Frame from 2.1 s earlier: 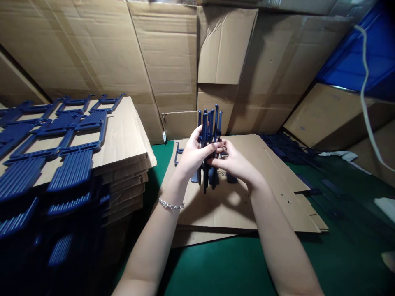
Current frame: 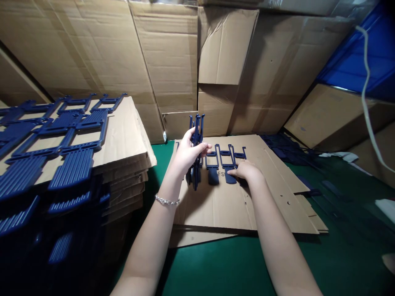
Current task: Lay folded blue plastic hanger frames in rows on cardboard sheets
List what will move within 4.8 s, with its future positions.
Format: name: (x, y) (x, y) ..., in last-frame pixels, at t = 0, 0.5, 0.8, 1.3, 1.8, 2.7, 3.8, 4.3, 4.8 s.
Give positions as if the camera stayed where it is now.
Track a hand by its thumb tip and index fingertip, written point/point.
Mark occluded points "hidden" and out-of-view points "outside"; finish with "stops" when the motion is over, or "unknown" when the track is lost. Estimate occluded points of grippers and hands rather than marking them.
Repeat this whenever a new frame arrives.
bundle of blue plastic hanger frames: (195, 152) (196, 153) (203, 154) (205, 154) (199, 153) (202, 154) (204, 154) stops
blue plastic hanger frame: hidden hidden hidden (207, 153) (257, 170) (257, 170) (260, 164) stops
small bunch of blue plastic hanger frames: (330, 198) (330, 198) (330, 198) (330, 198) (330, 198) (330, 198) (330, 198) (333, 175) (336, 158)
left hand: (209, 143)/(199, 128) (211, 144)/(200, 129) (214, 140)/(209, 132) (217, 142)/(211, 131) (212, 141)/(208, 131) (215, 145)/(212, 134) (216, 147)/(214, 135) (217, 146)/(214, 135) (218, 142)/(212, 132)
right hand: (227, 172)/(235, 166) (229, 173)/(233, 171) (218, 154)/(215, 150) (209, 165)/(208, 152) (253, 171)/(260, 171) (252, 171)/(261, 169) (261, 166)/(266, 162) unknown

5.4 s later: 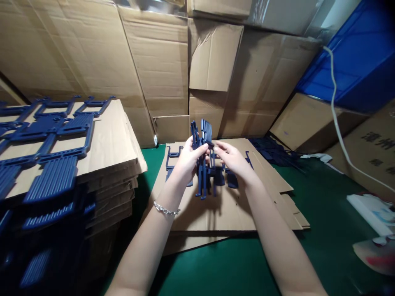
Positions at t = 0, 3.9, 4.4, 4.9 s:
tangled bunch of blue plastic hanger frames: (274, 152) hidden hidden (275, 130)
left hand: (210, 145)/(203, 134) (209, 152)/(195, 132) stops

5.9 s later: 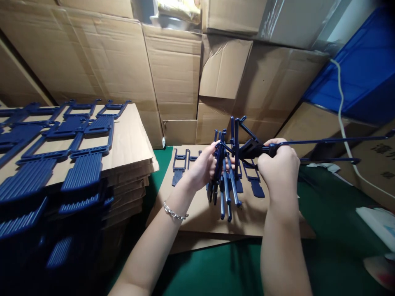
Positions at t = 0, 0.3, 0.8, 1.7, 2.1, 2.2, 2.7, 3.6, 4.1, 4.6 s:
bundle of blue plastic hanger frames: (220, 173) (222, 171) (209, 164) (214, 170) (200, 163) (196, 161) (185, 153) (198, 151) (177, 141) (177, 134)
tangled bunch of blue plastic hanger frames: (262, 150) (257, 150) (263, 151) (218, 189) (204, 175) (200, 172) hidden hidden hidden hidden
blue plastic hanger frame: hidden hidden hidden hidden (191, 184) (186, 181) (191, 169) (243, 175) (212, 205) (192, 220)
left hand: (217, 143)/(227, 142) (233, 159)/(224, 140) (221, 150)/(208, 134) (230, 170)/(231, 153) (211, 154)/(208, 140) (205, 149)/(202, 137) (189, 136)/(183, 137) (212, 144)/(197, 128) (193, 141)/(177, 121) (193, 135)/(173, 117)
right hand: (266, 159)/(264, 148) (257, 157)/(255, 148) (260, 157)/(257, 156) (216, 201)/(216, 202) (201, 191)/(201, 177) (198, 186)/(198, 169) (198, 177)/(199, 161) (243, 165)/(236, 162) (207, 190)/(203, 190) (196, 203)/(196, 188)

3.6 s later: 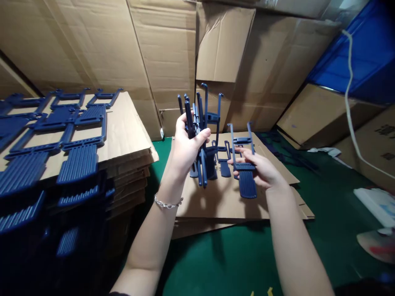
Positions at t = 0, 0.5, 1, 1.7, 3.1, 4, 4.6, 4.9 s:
bundle of blue plastic hanger frames: (197, 138) (174, 127) (174, 120) (180, 125) (192, 144) (175, 131) (184, 134) (197, 149)
blue plastic hanger frame: (244, 161) (214, 192) (197, 206) hidden (190, 195) stops
blue plastic hanger frame: hidden hidden hidden hidden hidden (224, 171) (208, 189) (211, 184)
flat brown cardboard sheet: (227, 177) (227, 177) (227, 177) hidden (229, 164) stops
left hand: (212, 130)/(196, 113) (192, 127)/(173, 105) (192, 120)/(169, 100) (200, 123)/(178, 103) (206, 134)/(194, 117) (189, 119)/(174, 105) (199, 127)/(186, 107) (210, 135)/(202, 123)
right hand: (244, 152)/(237, 149) (209, 178)/(205, 178) (198, 191)/(197, 177) unknown

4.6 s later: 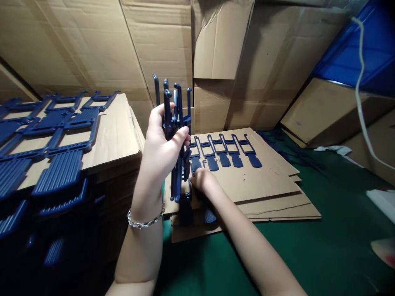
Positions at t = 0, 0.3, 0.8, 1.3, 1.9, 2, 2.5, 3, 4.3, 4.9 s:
bundle of blue plastic hanger frames: (175, 136) (191, 151) (180, 143) (184, 145) (189, 145) (189, 146) (196, 152) (202, 149) (189, 141) (189, 143)
blue plastic hanger frame: hidden (206, 145) (234, 149) (223, 173) (222, 187) (221, 186) (218, 184) stops
blue plastic hanger frame: hidden hidden hidden hidden hidden hidden (208, 151) (220, 159) (243, 160) (239, 167)
left hand: (190, 128)/(176, 107) (204, 136)/(196, 123) (196, 129)/(185, 118) (198, 130)/(188, 121) (199, 133)/(193, 122) (200, 134)/(194, 123) (209, 138)/(207, 126) (214, 144)/(215, 126) (196, 138)/(196, 125) (197, 139)/(197, 126)
right hand: (190, 180)/(194, 181) (212, 139)/(202, 150) (235, 134)/(232, 143) (214, 166)/(218, 170) (208, 172)/(212, 174) (207, 170)/(210, 172) (217, 141)/(210, 153) (232, 133)/(234, 140) (256, 163)/(247, 159) (240, 177)/(239, 164)

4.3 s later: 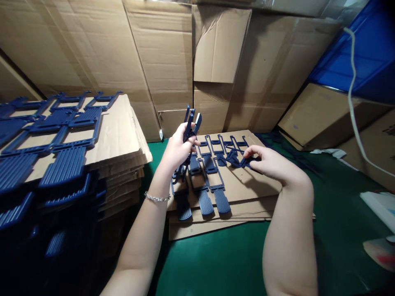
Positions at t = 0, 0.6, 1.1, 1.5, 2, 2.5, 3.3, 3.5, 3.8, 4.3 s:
bundle of blue plastic hanger frames: (188, 141) (188, 143) (191, 146) (193, 149) (209, 167) (199, 157) (189, 152) stops
blue plastic hanger frame: (239, 160) (236, 166) (228, 181) stops
blue plastic hanger frame: hidden hidden hidden hidden (225, 166) (242, 186) (257, 178) stops
left hand: (194, 138)/(195, 126) (195, 140)/(196, 127) (198, 141)/(201, 128) (201, 142)/(203, 129) (227, 166)/(234, 152) (213, 155)/(219, 142) (197, 148)/(202, 138) (195, 149)/(200, 139) stops
right hand: (252, 163)/(244, 159) (237, 177)/(236, 164) (231, 191)/(230, 185) (228, 186)/(228, 182) (251, 162)/(240, 165) (269, 162)/(268, 171) (271, 193)/(276, 189) (268, 195)/(273, 190) (269, 196)/(273, 192) (271, 196)/(275, 192)

